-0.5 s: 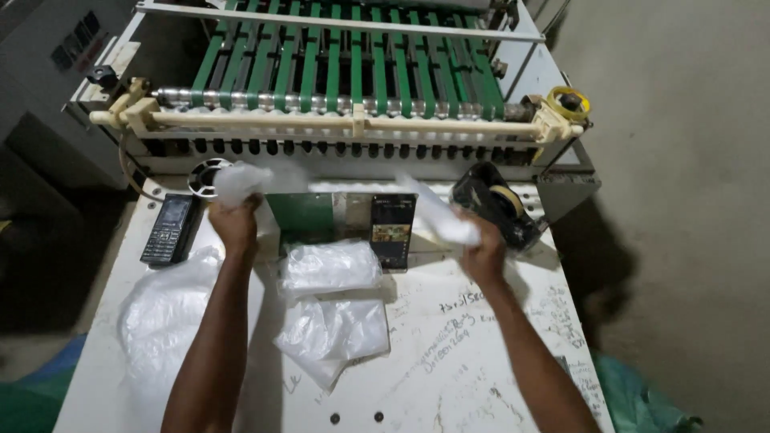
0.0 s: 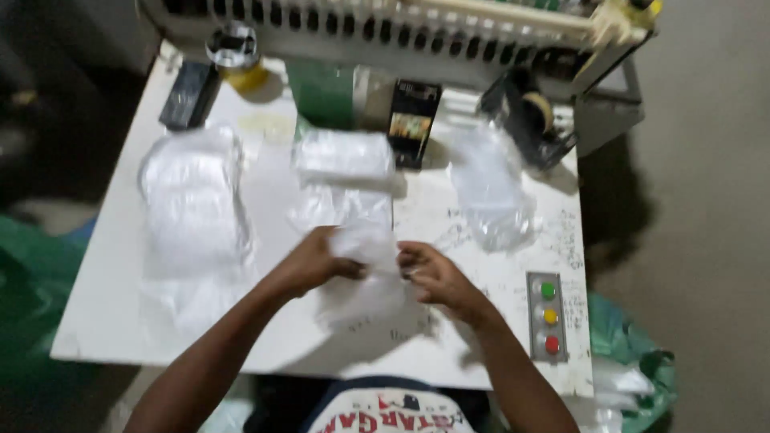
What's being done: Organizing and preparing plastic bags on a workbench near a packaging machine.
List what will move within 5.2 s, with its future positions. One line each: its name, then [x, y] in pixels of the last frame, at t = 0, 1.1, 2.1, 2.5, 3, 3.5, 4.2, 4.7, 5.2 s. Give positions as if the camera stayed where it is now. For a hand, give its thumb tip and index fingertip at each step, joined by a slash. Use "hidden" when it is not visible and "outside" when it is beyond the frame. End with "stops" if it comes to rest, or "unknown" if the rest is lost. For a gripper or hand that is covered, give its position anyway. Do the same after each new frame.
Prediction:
small bundle of clear plastic bags: [365, 267] [416, 287] [436, 289] [445, 310] [456, 310] [467, 309] [472, 279] [455, 251] [424, 280]
single clear plastic bag: hidden hidden [221, 294] [249, 290] [419, 289] [432, 290] [454, 269] [455, 251] [424, 280]
left hand: [364, 271]/[364, 241] [405, 279]/[395, 258] [210, 301]/[197, 304] [286, 290]/[289, 276] [395, 267]/[414, 278] [421, 294]/[408, 294] [432, 277]/[437, 269] [464, 309]/[469, 304] [413, 311]/[419, 278]
right hand: [413, 299]/[407, 245] [414, 341]/[443, 275] [433, 294]/[446, 271] [449, 314]/[453, 291] [472, 329]/[463, 298] [474, 315]/[474, 304] [472, 283]/[478, 268] [463, 280]/[452, 288] [465, 257]/[474, 225]

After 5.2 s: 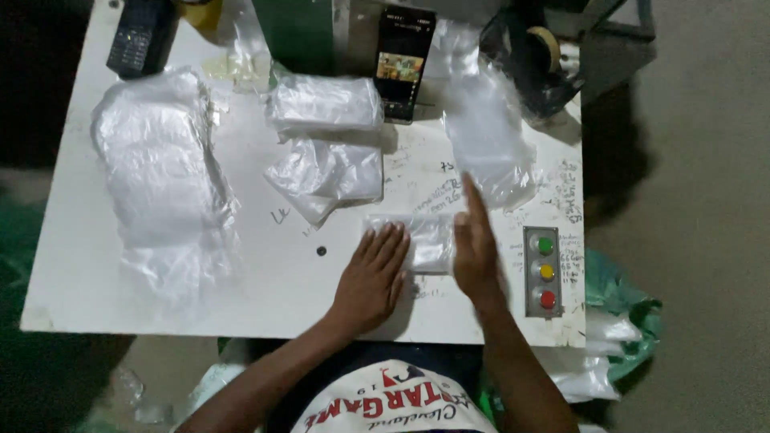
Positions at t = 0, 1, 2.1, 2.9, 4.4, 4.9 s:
small bundle of clear plastic bags: [415, 244] [403, 292] [374, 244] [392, 253] [332, 170] [332, 170]
bundle of clear plastic bags: [488, 137] [488, 137] [488, 137] [488, 137] [463, 186] [510, 206]
single clear plastic bag: [415, 244] [403, 289] [374, 244] [392, 253] [332, 170] [332, 170]
left hand: [405, 276]/[411, 241] [390, 263]/[384, 249] [370, 260]/[370, 247] [414, 269]/[415, 260] [421, 231]/[380, 195] [468, 229]/[471, 206]
right hand: [459, 218]/[468, 183] [439, 267]/[443, 250] [595, 68]/[578, 76] [571, 134]/[566, 132] [456, 193]/[475, 177] [481, 232]/[500, 207]

